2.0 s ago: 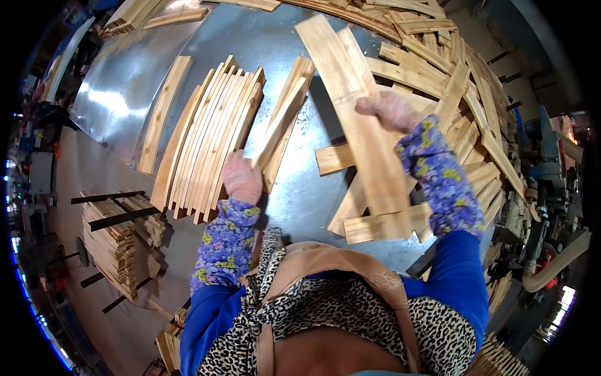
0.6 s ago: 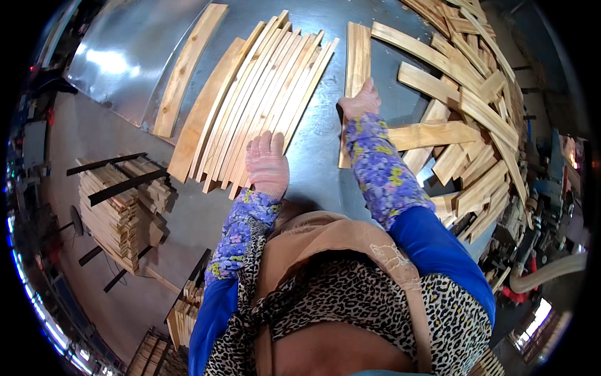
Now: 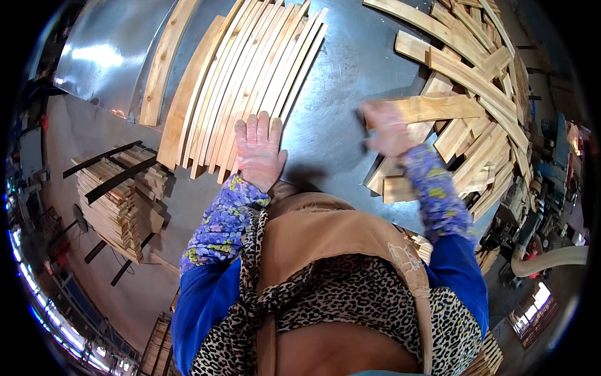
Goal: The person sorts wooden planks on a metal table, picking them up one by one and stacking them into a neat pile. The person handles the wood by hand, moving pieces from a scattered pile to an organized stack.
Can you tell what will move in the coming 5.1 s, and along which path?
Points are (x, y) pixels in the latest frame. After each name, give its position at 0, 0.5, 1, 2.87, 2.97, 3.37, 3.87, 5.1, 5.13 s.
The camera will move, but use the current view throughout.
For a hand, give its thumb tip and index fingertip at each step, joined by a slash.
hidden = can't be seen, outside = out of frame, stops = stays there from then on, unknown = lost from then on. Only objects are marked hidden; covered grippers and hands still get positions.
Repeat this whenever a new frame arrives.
wide pale wooden plank: (300, 75) (308, 76) (286, 66) hidden hidden hidden hidden hidden hidden
golden wooden plank: (430, 108) (394, 94) (385, 103) (251, 38) (236, 51) (206, 85) hidden hidden hidden
long wooden plank: hidden hidden (402, 21) (344, 6) (337, 11) (305, 14) (230, 48) hidden hidden
tan wooden plank: hidden hidden hidden (349, 31) (349, 31) (349, 31) (364, 17) (202, 93) (205, 92)
left hand: (284, 147)/(276, 119) (283, 137)/(279, 118) (269, 110)/(267, 101) (272, 81)/(272, 69) (258, 91)/(258, 80) (297, 57)/(297, 52) (207, 106)/(200, 92) (202, 101)/(209, 62) (200, 102)/(206, 63)
right hand: (371, 139)/(362, 104) (406, 108)/(401, 74) (373, 104)/(385, 101) (370, 19)/outside (373, 31)/(379, 4) (327, 41)/(335, 33) (359, 26)/(360, 23) (241, 91)/(236, 76) (244, 85)/(239, 70)

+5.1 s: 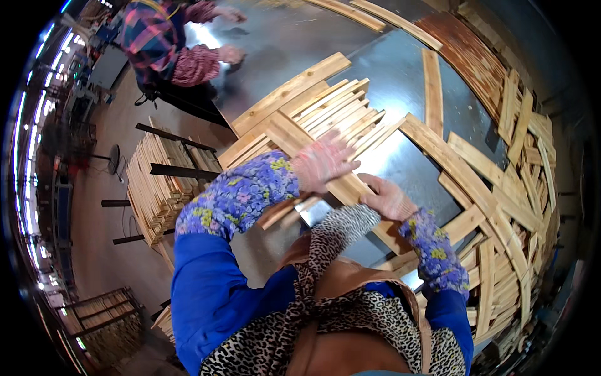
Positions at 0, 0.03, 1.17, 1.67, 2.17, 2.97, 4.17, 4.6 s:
tan wooden plank: (333, 177) (336, 177) (348, 140) (341, 140) (351, 143) hidden hidden hidden
short wooden plank: (433, 92) (433, 92) (433, 92) (429, 94) (406, 130) (416, 207) (340, 138) hidden
pale wooden plank: hidden hidden hidden hidden hidden (470, 288) (424, 193) (376, 134)
pale wooden plank: hidden hidden hidden hidden hidden hidden (503, 227) (483, 238)
left hand: (332, 184)/(358, 161) (330, 183)/(353, 158) (323, 142)/(323, 124) (295, 202)/(303, 192) (322, 204)/(337, 201) (371, 220)/(373, 207) (403, 215)/(401, 207) (354, 178)/(356, 152)
right hand: (363, 194)/(360, 176) (368, 191)/(366, 174) (334, 171)/(345, 163) (431, 133)/(451, 128) (418, 156)/(398, 156) (396, 245)/(405, 237) (474, 188)/(487, 194) (458, 250)/(462, 245)

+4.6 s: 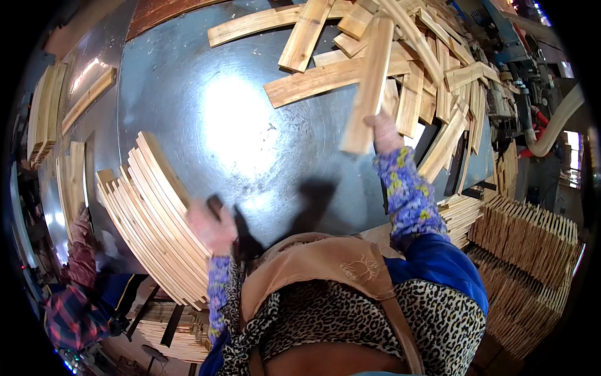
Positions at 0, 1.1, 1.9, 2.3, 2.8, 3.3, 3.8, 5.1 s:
pale wooden plank: (369, 85) (233, 103) (175, 178) (175, 178) hidden hidden hidden hidden
knotted wooden plank: (305, 33) (305, 33) (254, 96) (198, 150) hidden hidden hidden hidden
long curved wooden plank: (415, 38) (415, 38) (331, 9) (350, 37) (223, 162) (134, 216) (132, 227) hidden
curved wooden plank: (263, 22) (263, 22) (263, 22) (263, 22) (263, 22) (251, 25) (185, 44) (309, 126)
left hand: (221, 205)/(197, 192) (265, 170)/(247, 163) (261, 142)/(248, 121) (230, 212)/(209, 201) (223, 179)/(203, 161) (174, 265)/(168, 267) (184, 254)/(166, 255) (276, 120)/(301, 122)
right hand: (363, 119)/(362, 107) (264, 50)/(288, 40) (355, 71)/(362, 46) (367, 77)/(379, 73) (326, 123)/(319, 109) (268, 36)/(247, 17) (204, 52)/(190, 32) (289, 179)/(268, 149)

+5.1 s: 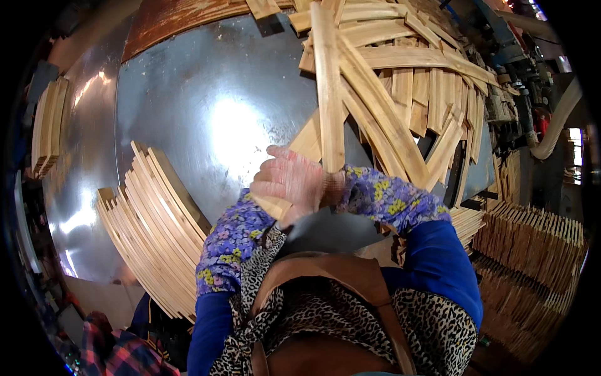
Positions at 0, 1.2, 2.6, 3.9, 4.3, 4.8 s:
pale wooden plank: (329, 89) (188, 195) hidden hidden hidden hidden
long knotted wooden plank: hidden (358, 119) (200, 209) (209, 223) (208, 226) (188, 208)
pale plank with dark knot: hidden hidden (370, 171) (172, 246) (185, 234) (172, 212)
short reddish wooden plank: hidden hidden (353, 189) (237, 190) (217, 222) (223, 205)
left hand: (269, 145)/(296, 147) (220, 232)/(201, 226) (217, 253)/(213, 254) (207, 262)/(184, 252) (199, 251)/(212, 225) (212, 234)/(189, 218)
right hand: (280, 211)/(258, 181) (238, 244)/(232, 223) (411, 195)/(384, 179) (233, 175)/(241, 182) (213, 205)/(205, 210) (229, 202)/(228, 199)

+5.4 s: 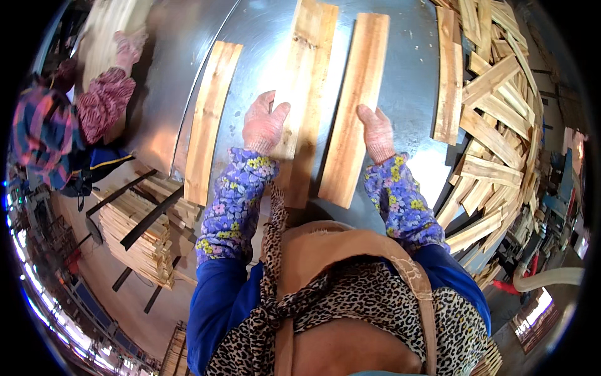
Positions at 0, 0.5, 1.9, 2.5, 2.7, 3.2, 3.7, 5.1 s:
long knotted wooden plank: (312, 103) (312, 103) (312, 103) (347, 92) (374, 89) (388, 100) (384, 98) (375, 90)
pale plank with dark knot: (293, 80) (282, 99) (298, 108) (337, 91) (365, 86) (378, 102) (375, 93) (333, 126)
short reddish wooden plank: (357, 108) outside stops
streaked wooden plank: (449, 77) (449, 77) (273, 95) (327, 104) (343, 103) (355, 108) (351, 101) hidden
tan wooden plank: (491, 80) (491, 80) (491, 80) (492, 76) (489, 74) (394, 115) (377, 111) hidden
wide curved wooden plank: hidden hidden hidden (547, 172) (547, 172) (547, 172) (518, 171) (365, 152)
left hand: (286, 107)/(277, 99) (265, 145)/(267, 134) (309, 186)/(308, 151) (323, 180)/(320, 147) (336, 172)/(335, 136) (350, 167)/(343, 130) (342, 168)/(330, 130) (304, 163)/(302, 134)
right hand: (361, 106)/(357, 103) outside/(362, 0) (262, 187)/(274, 151) (452, 92)/(479, 95) (455, 98)/(475, 100) (351, 191)/(348, 173) (491, 137)/(484, 140) (361, 175)/(357, 158)

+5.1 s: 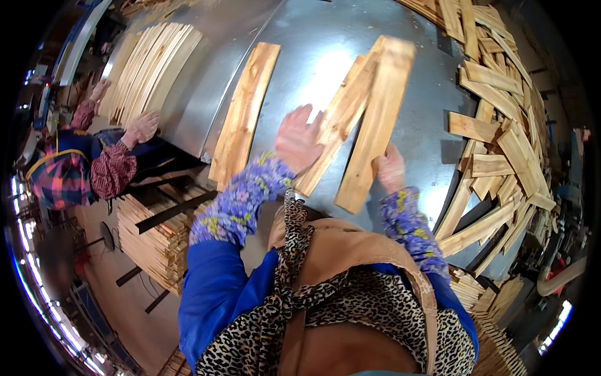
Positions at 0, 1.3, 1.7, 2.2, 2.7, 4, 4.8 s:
wide curved wooden plank: (376, 122) (265, 131) (265, 131) (265, 131) hidden hidden hidden
wide pale wooden plank: hidden (477, 191) (346, 111) hidden hidden hidden hidden
plank with dark stain: hidden (499, 220) (476, 219) (348, 151) (274, 105) (256, 98) (256, 98)
knotted wooden plank: hidden hidden hidden hidden hidden (445, 127) (372, 114)
left hand: (324, 138)/(323, 113) (457, 199)/(449, 191) (332, 147)/(315, 143) (343, 148)/(366, 136) (259, 155)/(239, 126) (400, 155)/(388, 115) (426, 159)/(431, 123)
right hand: (376, 156)/(371, 143) (469, 223)/(471, 215) (471, 225)/(465, 231) (406, 173)/(406, 157) (380, 170)/(383, 153) (457, 99)/(442, 92) (474, 150)/(476, 135)

